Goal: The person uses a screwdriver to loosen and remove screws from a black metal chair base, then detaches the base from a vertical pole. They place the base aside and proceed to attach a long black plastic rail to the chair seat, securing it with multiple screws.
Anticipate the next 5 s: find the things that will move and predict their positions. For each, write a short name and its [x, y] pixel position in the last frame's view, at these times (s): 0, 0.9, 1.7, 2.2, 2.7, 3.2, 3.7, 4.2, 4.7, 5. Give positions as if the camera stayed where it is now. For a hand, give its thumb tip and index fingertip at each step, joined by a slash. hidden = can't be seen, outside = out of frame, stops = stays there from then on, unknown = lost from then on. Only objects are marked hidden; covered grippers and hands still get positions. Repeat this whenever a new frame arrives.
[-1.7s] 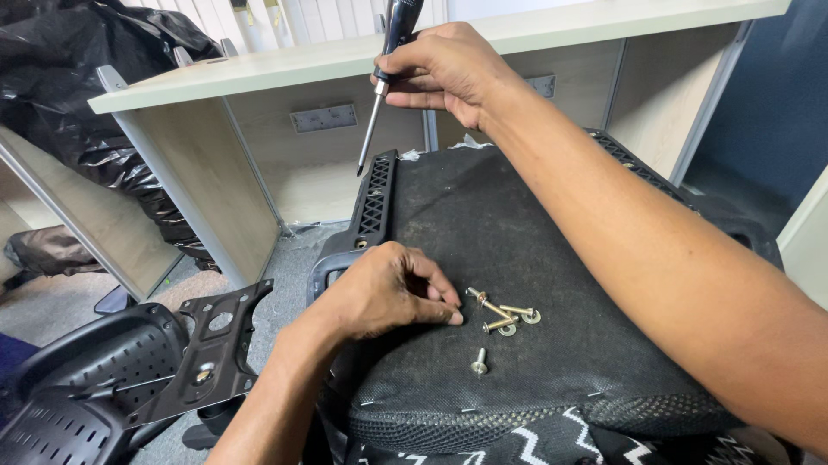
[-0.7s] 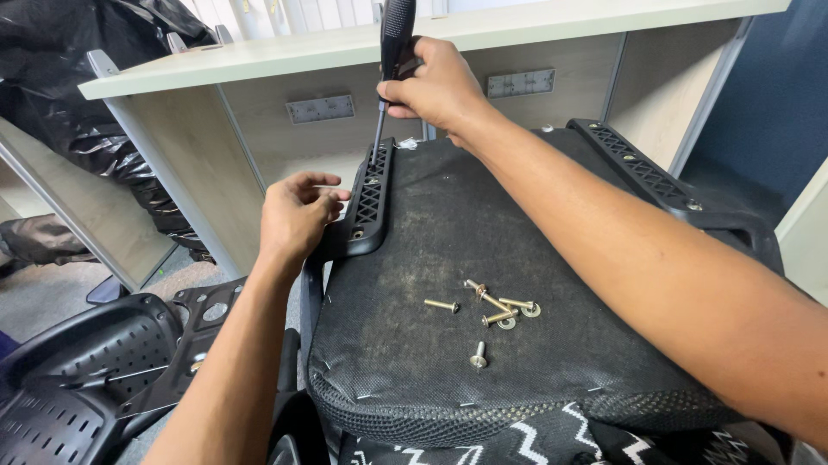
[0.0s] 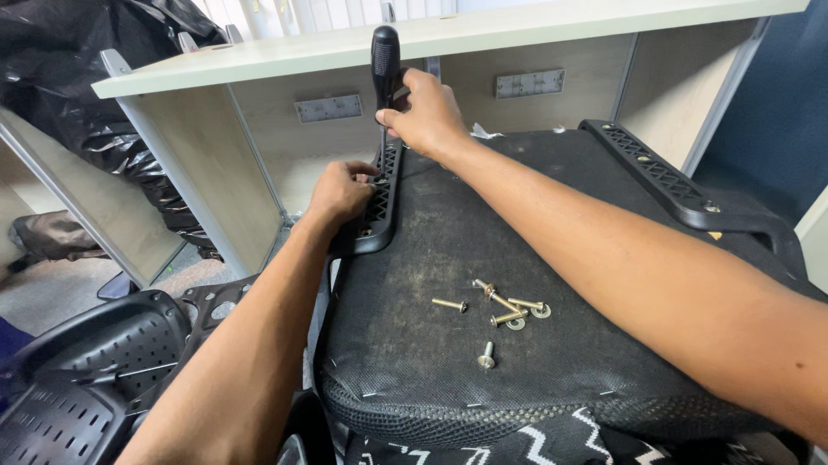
black-handled screwdriver: [384, 103] [377, 103] [382, 99] [379, 102] [380, 102] [373, 102] [390, 102] [380, 87] [378, 86] [385, 89]
left hand: [368, 187]/[375, 170] [382, 156]/[393, 154] [387, 153]/[395, 155] [385, 156]/[388, 159] [387, 156]/[386, 154] [379, 150]/[387, 156] [385, 149]/[389, 158] [380, 138]/[385, 144] [380, 142]/[388, 141] [384, 139]/[388, 134]
right hand: [379, 113]/[389, 100] [375, 116]/[386, 110] [366, 99]/[381, 102] [365, 100]/[373, 105] [365, 112]/[378, 118] [358, 114]/[363, 113] [380, 114]/[374, 108] [372, 103]/[386, 86] [364, 91]/[375, 86] [364, 91]/[394, 82]

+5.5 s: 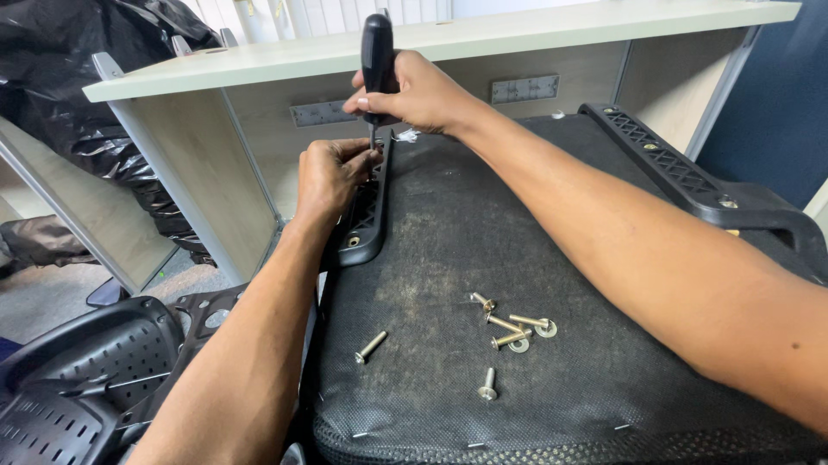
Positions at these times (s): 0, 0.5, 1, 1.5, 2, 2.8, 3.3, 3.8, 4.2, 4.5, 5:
black-handled screwdriver: [374, 98] [380, 94] [363, 97] [359, 97] [364, 93] [357, 93] [369, 87] [372, 91] [372, 83] [365, 85] [373, 89]
left hand: [374, 153]/[376, 147] [375, 153]/[373, 146] [371, 153]/[378, 151] [373, 150]/[374, 152] [368, 134]/[375, 132] [371, 139]/[367, 135] [373, 128]/[375, 121] [374, 127]/[383, 124] [377, 125]/[375, 119] [383, 123]/[381, 120] [379, 132]/[376, 131]
right hand: [358, 103]/[355, 86] [359, 91]/[393, 73] [347, 96]/[364, 66] [348, 100]/[367, 93] [347, 102]/[356, 82] [345, 89]/[371, 72] [350, 82]/[376, 62] [358, 59]/[371, 36] [346, 65]/[387, 19] [346, 62]/[365, 42] [339, 56]/[372, 17]

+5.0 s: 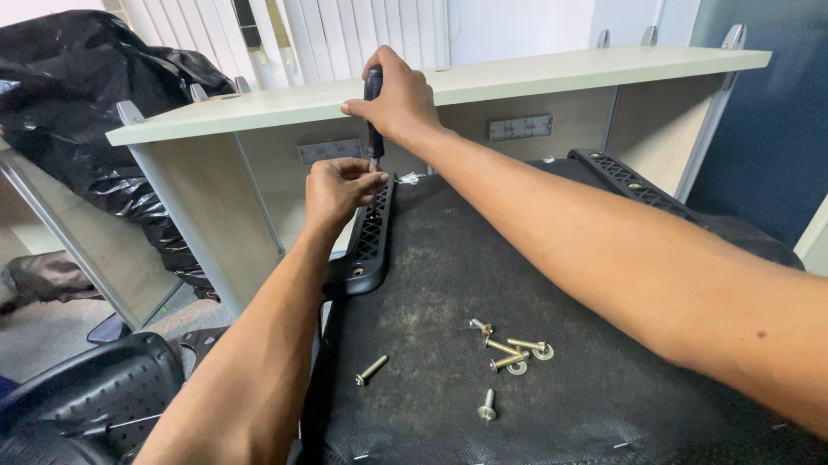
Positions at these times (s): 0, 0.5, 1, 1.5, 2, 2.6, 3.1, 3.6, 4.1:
black-handled screwdriver: [375, 137] [375, 139] [357, 139] [346, 140] [360, 136] [354, 136] [362, 135] [359, 134] [366, 130]
left hand: [380, 174]/[377, 174] [390, 173]/[367, 177] [388, 177]/[358, 180] [385, 177]/[364, 182] [371, 172]/[378, 176] [370, 183]/[375, 182] [376, 185]/[368, 187] [372, 196]/[371, 185] [371, 208]/[367, 197]
right hand: [345, 110]/[374, 77] [350, 124]/[392, 88] [347, 124]/[365, 95] [332, 134]/[351, 117] [344, 150]/[369, 135] [356, 146]/[356, 132] [351, 156]/[373, 138] [357, 149]/[355, 131] [354, 149]/[363, 134]

